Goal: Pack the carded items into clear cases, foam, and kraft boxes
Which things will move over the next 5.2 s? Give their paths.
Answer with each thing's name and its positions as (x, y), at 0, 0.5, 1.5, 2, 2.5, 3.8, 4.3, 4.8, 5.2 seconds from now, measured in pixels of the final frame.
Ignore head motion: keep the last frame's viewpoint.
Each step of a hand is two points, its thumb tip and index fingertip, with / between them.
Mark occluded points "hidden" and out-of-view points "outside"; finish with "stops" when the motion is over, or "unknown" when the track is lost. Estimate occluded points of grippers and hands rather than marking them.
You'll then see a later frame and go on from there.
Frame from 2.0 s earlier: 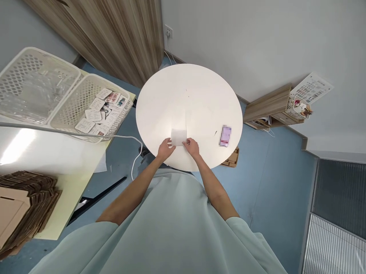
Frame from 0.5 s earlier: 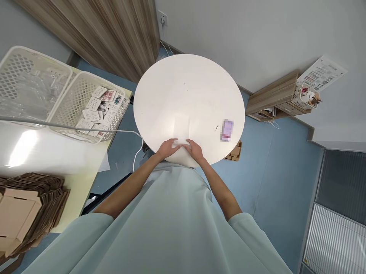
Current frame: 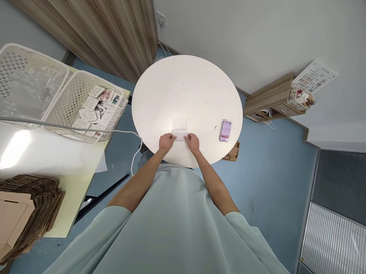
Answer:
white foam-wrapped packet: (180, 133) (181, 131) (180, 140) (178, 138) (173, 137) (156, 136) stops
kraft cardboard mailer box: (13, 219) (13, 219) (13, 219) (13, 219) (13, 219) (13, 219) (13, 219) (21, 213) (22, 211)
left hand: (176, 137)/(175, 139) (178, 135)/(183, 128) (178, 146)/(177, 143) (176, 141)/(173, 140) (171, 144)/(168, 140) (133, 162)/(134, 155) (53, 195)/(53, 184) (30, 220)/(39, 208) (28, 219)/(45, 209)
right hand: (185, 136)/(186, 136) (184, 136)/(179, 132) (183, 146)/(181, 144) (185, 138)/(182, 132) (176, 145)/(176, 140) (146, 161)/(144, 161) (87, 185)/(87, 185) (37, 211)/(36, 212) (38, 211)/(38, 212)

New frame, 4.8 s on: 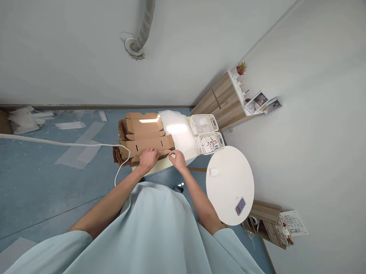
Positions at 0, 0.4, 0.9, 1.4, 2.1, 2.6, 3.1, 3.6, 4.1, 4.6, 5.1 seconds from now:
kraft cardboard mailer box: (147, 147) (148, 146) (148, 147) (157, 130) (220, 168) (228, 184) (218, 188) stops
left hand: (157, 156)/(159, 153) (157, 154)/(159, 156) (157, 151)/(158, 154) (164, 139)/(171, 134) (221, 174)/(231, 177) (223, 192)/(228, 197) (213, 193)/(214, 196) (212, 188)/(213, 189) (214, 187)/(213, 190) (214, 185)/(217, 180) (218, 186)/(218, 184)
right hand: (171, 156)/(168, 156) (168, 156)/(166, 156) (163, 160)/(161, 159) (164, 151)/(163, 153) (237, 177)/(234, 178) (238, 202)/(237, 202) (227, 205)/(225, 205) (228, 194)/(229, 192) (225, 190)/(228, 187) (216, 199)/(226, 191) (218, 198)/(226, 190)

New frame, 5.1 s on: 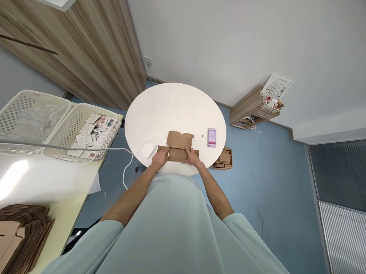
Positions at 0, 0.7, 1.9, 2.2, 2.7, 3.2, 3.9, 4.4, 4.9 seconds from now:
left hand: (169, 155)/(170, 151) (165, 156)/(163, 157) (167, 159)/(167, 158) (167, 159)/(167, 159) (168, 156)/(166, 159) (167, 158)/(166, 159) (167, 157)/(164, 158) (166, 157)/(165, 156) (154, 152)/(146, 147)
right hand: (180, 164)/(185, 146) (180, 163)/(185, 145) (196, 157)/(196, 156) (191, 155)/(191, 156) (188, 155)/(188, 157) stops

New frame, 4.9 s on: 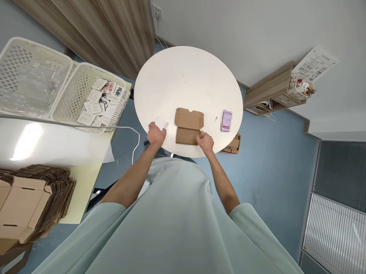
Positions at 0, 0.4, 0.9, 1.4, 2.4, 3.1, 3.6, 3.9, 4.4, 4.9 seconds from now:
white foam-wrapped packet: (161, 124) (159, 125) (173, 123) (189, 127) (187, 136) (190, 135) stops
left hand: (164, 129)/(156, 123) (161, 131)/(151, 125) (170, 125)/(167, 120) (185, 124)/(178, 117) (183, 140)/(184, 133) (176, 137)/(176, 132) (177, 139)/(178, 133) (178, 138)/(180, 134) (180, 118)/(176, 117) (183, 114)/(183, 115)
right hand: (199, 136)/(200, 139) (204, 138)/(205, 141) (199, 130)/(201, 126) (192, 128)/(195, 127) (190, 138)/(189, 137) (203, 136)/(202, 138) (199, 137)/(200, 137) (202, 138)/(201, 138) (202, 138)/(201, 139) (208, 120)/(203, 124)

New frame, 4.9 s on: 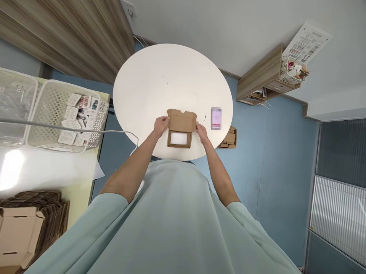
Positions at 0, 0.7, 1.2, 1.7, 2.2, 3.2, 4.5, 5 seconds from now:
kraft cardboard mailer box: (181, 130) (181, 133) (181, 140) (180, 135) (180, 131) (178, 129) (183, 134) (183, 131)
left hand: (169, 118)/(170, 118) (172, 130)/(168, 117) (172, 148)/(172, 132) (169, 146)/(175, 140) (171, 143)/(172, 139) (166, 137)/(168, 132) (171, 128)/(169, 132) (170, 129)/(169, 130)
right hand: (197, 121)/(192, 125) (193, 131)/(195, 120) (191, 148)/(191, 136) (192, 146)/(190, 135) (189, 142)/(189, 136) (189, 137)/(188, 133) (194, 132)/(194, 141) (193, 134)/(194, 135)

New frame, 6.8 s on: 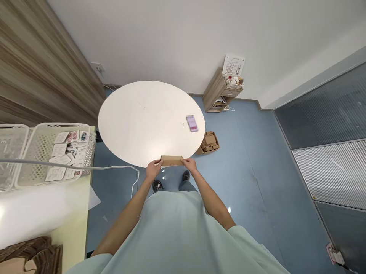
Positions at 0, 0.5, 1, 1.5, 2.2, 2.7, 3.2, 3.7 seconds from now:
kraft cardboard mailer box: (172, 161) (207, 155) (226, 150) (227, 138) (218, 134) (214, 136) stops
left hand: (162, 160)/(161, 161) (197, 154)/(195, 155) (219, 151)/(217, 151) (219, 140)/(217, 139) (212, 139)/(211, 138) (210, 141)/(208, 140) (212, 139)/(210, 139) (223, 134)/(222, 134)
right hand: (181, 158)/(182, 162) (214, 157)/(213, 160) (233, 154)/(231, 156) (233, 142)/(232, 143) (223, 139)/(221, 138) (219, 138)/(217, 139) (220, 139)/(220, 139) (231, 132)/(231, 132)

